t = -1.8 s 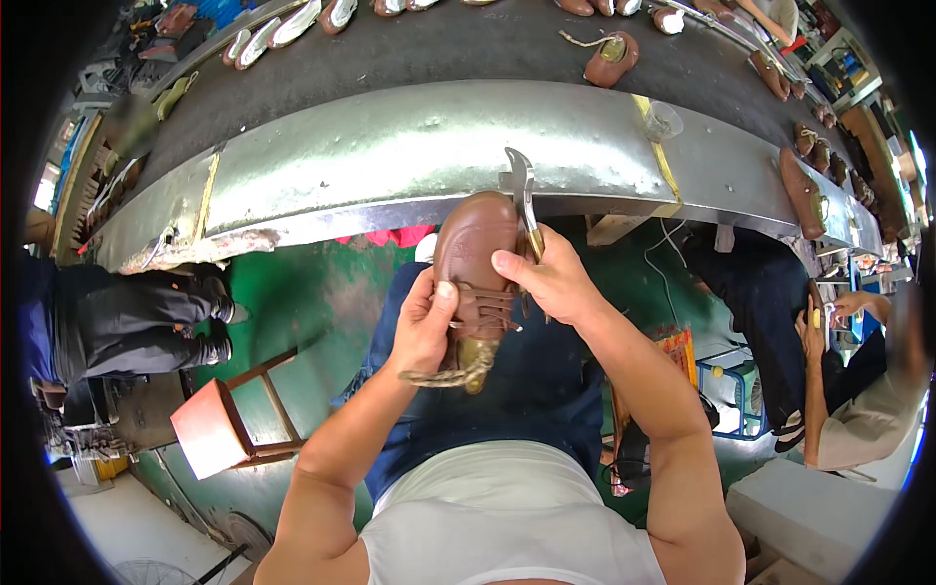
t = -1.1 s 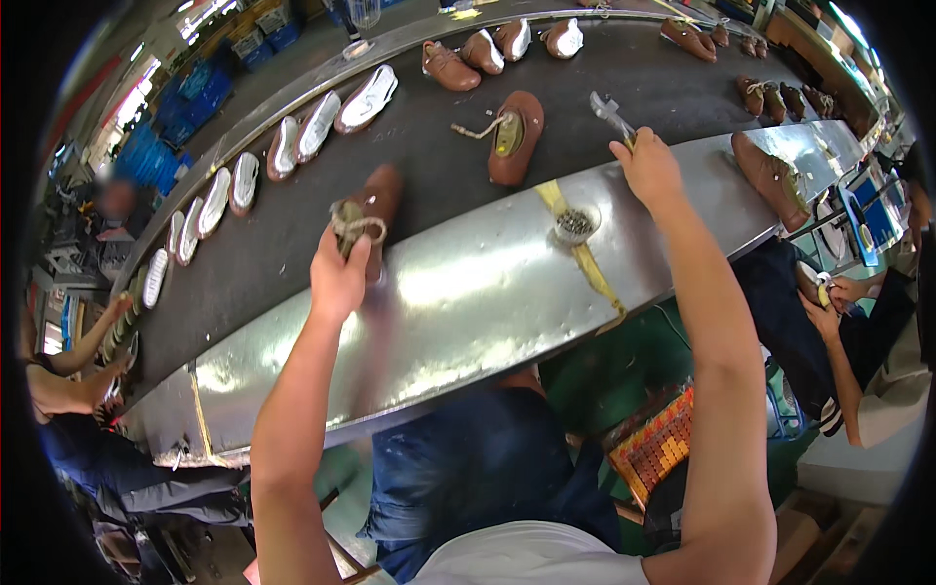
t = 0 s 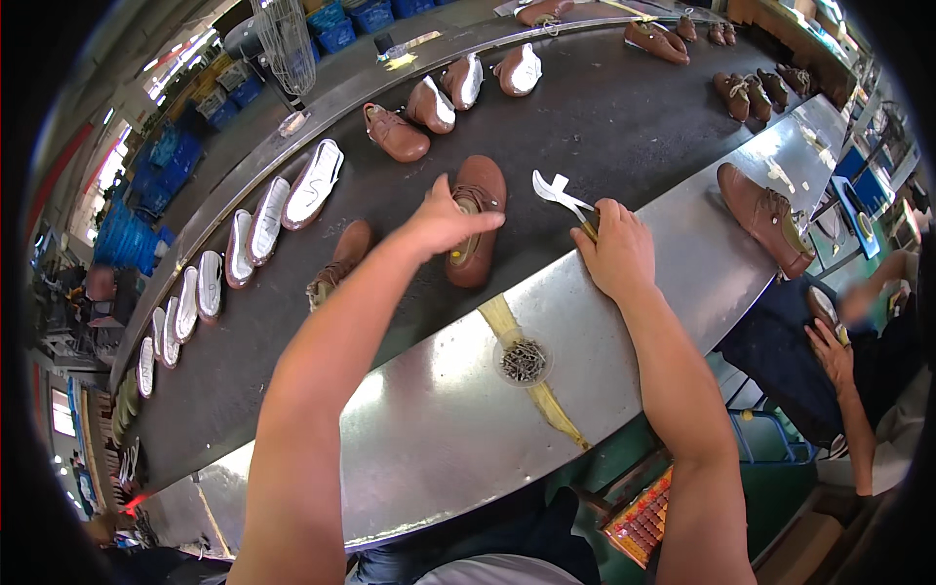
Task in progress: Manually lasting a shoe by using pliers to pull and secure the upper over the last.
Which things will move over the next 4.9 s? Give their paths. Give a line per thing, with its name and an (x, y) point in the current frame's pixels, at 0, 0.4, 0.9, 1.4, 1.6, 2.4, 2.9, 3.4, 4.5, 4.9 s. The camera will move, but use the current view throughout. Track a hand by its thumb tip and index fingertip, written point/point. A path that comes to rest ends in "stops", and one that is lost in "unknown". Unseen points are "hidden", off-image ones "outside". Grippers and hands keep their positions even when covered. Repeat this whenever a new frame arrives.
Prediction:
metal lasting pliers: (566, 200) (590, 178) (399, 443) (441, 534) (464, 556) (523, 556) (523, 569) (483, 569) (516, 570) (515, 566)
brown lace-up shoe on last: (475, 219) (396, 230) (374, 509) (433, 574) (430, 578) (459, 557) (493, 553) stops
left hand: (490, 217)/(445, 181) (409, 298)/(338, 234) (414, 550)/(303, 549) (395, 578)/(409, 548) (390, 581)/(399, 551) (418, 547)/(444, 526) (498, 573)/(487, 532) (503, 576)/(494, 534) stops
right hand: (580, 230)/(600, 220) (590, 216)/(615, 194) (365, 522)/(380, 447) (433, 564)/(446, 539) outside/(468, 563) (524, 584)/(522, 566) outside/(546, 577) outside/(510, 574) outside outside/(536, 582)

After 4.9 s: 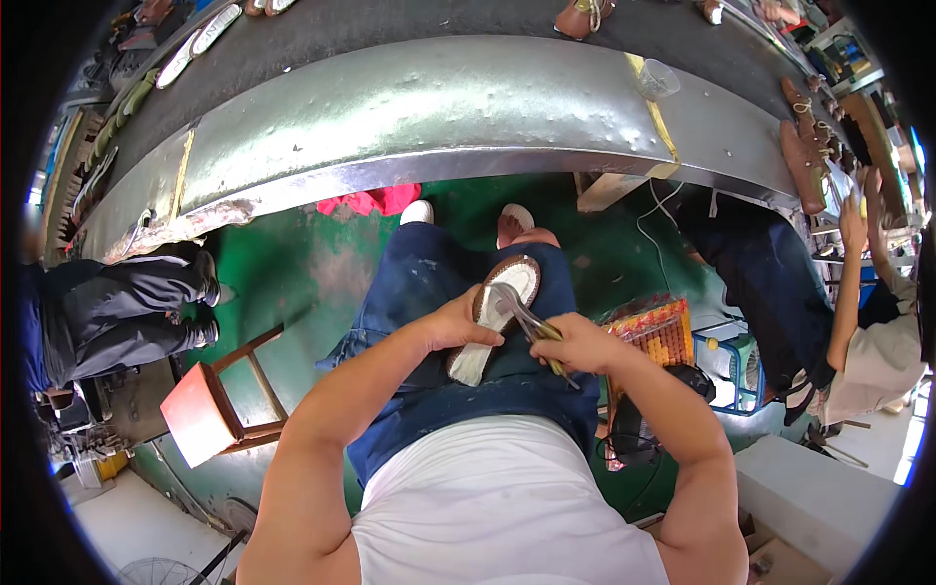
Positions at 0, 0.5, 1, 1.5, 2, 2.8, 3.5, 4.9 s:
metal lasting pliers: (526, 319) (518, 311) (519, 309) (562, 306) (528, 286) (725, 115) (716, 123) (706, 130)
brown lace-up shoe on last: (493, 317) (492, 320) (492, 312) (496, 316) (492, 322) (460, 111) (616, 13) (616, 13)
brown shoe with white insole: outside outside outside outside outside outside outside (337, 79)
brown shoe with white insole: outside outside outside outside outside outside outside (294, 62)
left hand: (501, 343)/(501, 289) (483, 297)/(496, 282) (484, 276)/(501, 273) (505, 285)/(507, 282) (509, 300)/(507, 292) (415, 70)/(443, 93) outside (271, 115)/(267, 110)
right hand: (534, 352)/(537, 353) (541, 337)/(554, 329) (517, 337)/(527, 344) (559, 327)/(558, 343) (533, 301)/(553, 310) (725, 134)/(736, 138) (719, 141)/(735, 142) (707, 136)/(723, 134)

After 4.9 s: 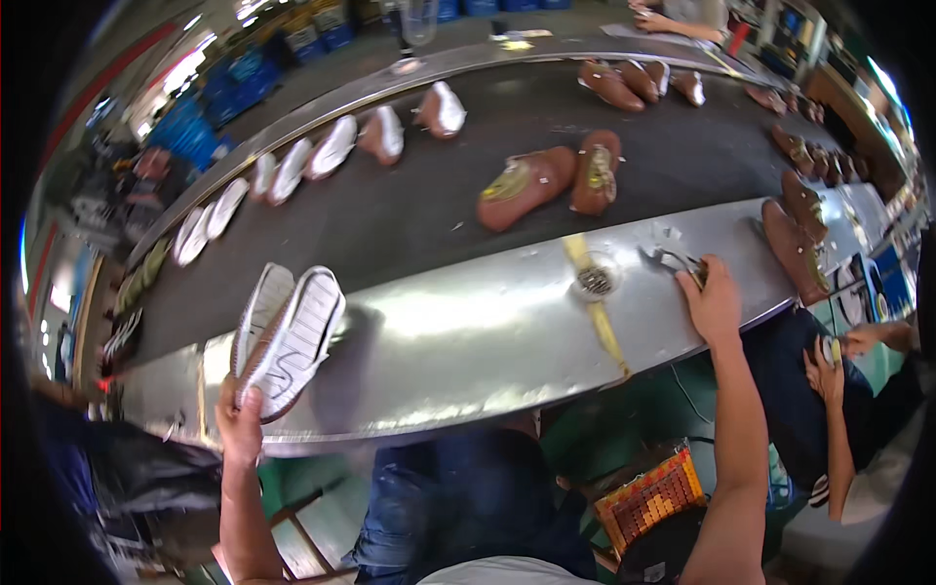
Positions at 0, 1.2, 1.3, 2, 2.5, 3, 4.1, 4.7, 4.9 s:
metal lasting pliers: (679, 265) (489, 518) (490, 521) (475, 518) (473, 497) (468, 478) (507, 530) (494, 524) (492, 530)
brown shoe with white insole: (297, 342) (450, 526) (449, 529) (449, 523) (445, 517) (462, 517) (490, 505) (480, 496) (479, 491)
brown shoe with white insole: (260, 314) (259, 372) stops
left hand: (253, 389)/(251, 371) (439, 493)/(437, 456) (433, 494)/(437, 457) (434, 489)/(434, 457) (432, 488)/(428, 460) (453, 482)/(449, 452) (492, 542)/(470, 495) (447, 499)/(467, 487) (447, 494)/(461, 482)
right hand: (680, 275)/(699, 260) (500, 549)/(499, 541) (491, 548)/(489, 542) (473, 538)/(476, 542) (489, 516)/(496, 506) (480, 513)/(494, 507) (535, 543)/(528, 526) (514, 543)/(521, 531) (507, 543)/(515, 531)

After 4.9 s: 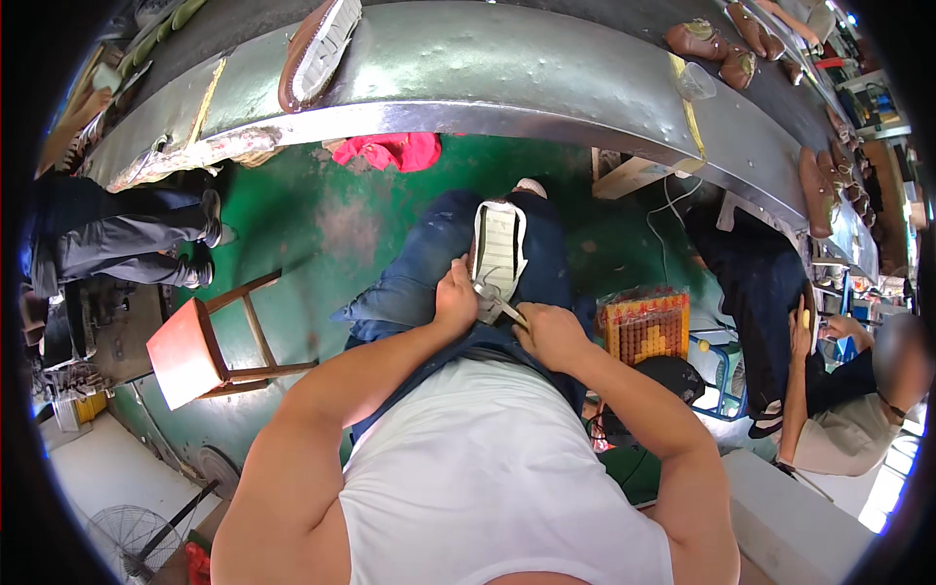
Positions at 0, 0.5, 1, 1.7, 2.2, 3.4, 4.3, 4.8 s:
metal lasting pliers: (503, 307) (517, 264) (542, 244) (527, 273) (581, 272) (508, 282) (523, 229) (539, 294)
brown shoe with white insole: (497, 260) (503, 266) (501, 264) (506, 265) (492, 229) (489, 280) stops
left hand: (458, 259)/(468, 257) (483, 277)/(476, 247) (491, 282)/(497, 248) (492, 308)/(470, 247) (508, 196)/(504, 142) (463, 249)/(499, 260) (505, 255)/(503, 248) (507, 263)/(507, 252)
right hand: (519, 326)/(526, 316) (547, 285)/(545, 266) (551, 271)/(565, 269) (532, 296)/(545, 301) (570, 300)/(567, 287) (518, 311)/(535, 312) (536, 256)/(542, 269) (554, 320)/(566, 324)

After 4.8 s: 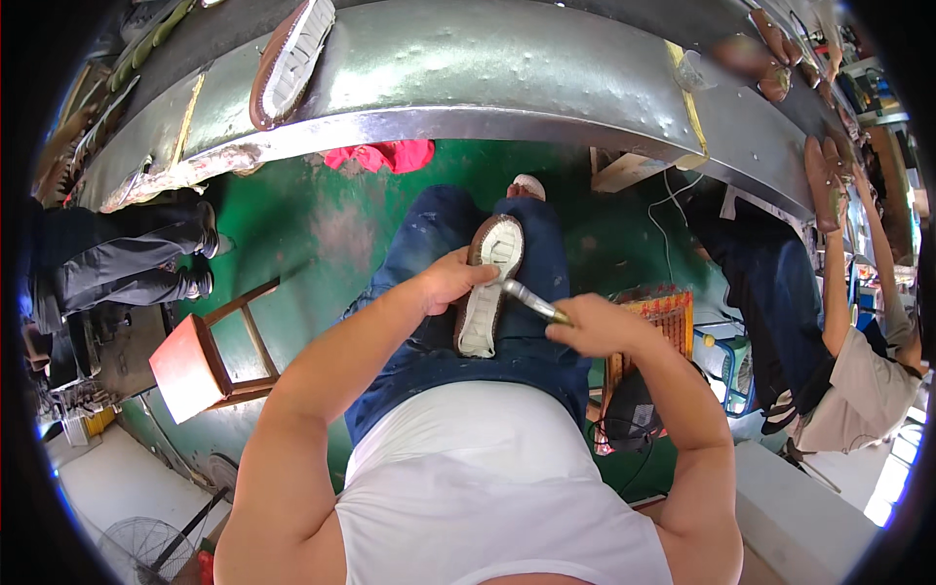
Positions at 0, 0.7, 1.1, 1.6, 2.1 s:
metal lasting pliers: (534, 301) (540, 302) (545, 263) (610, 80) (612, 83)
brown shoe with white insole: (488, 285) (499, 282) (482, 277) (432, 34) outside
left hand: (500, 269)/(501, 256) (493, 311)/(470, 259) (476, 292)/(474, 251) (434, 77)/(453, 32) outside
right hand: (550, 328)/(563, 330) (548, 326)/(561, 343) (558, 294)/(570, 288) (625, 100)/(644, 84) (626, 103)/(644, 88)

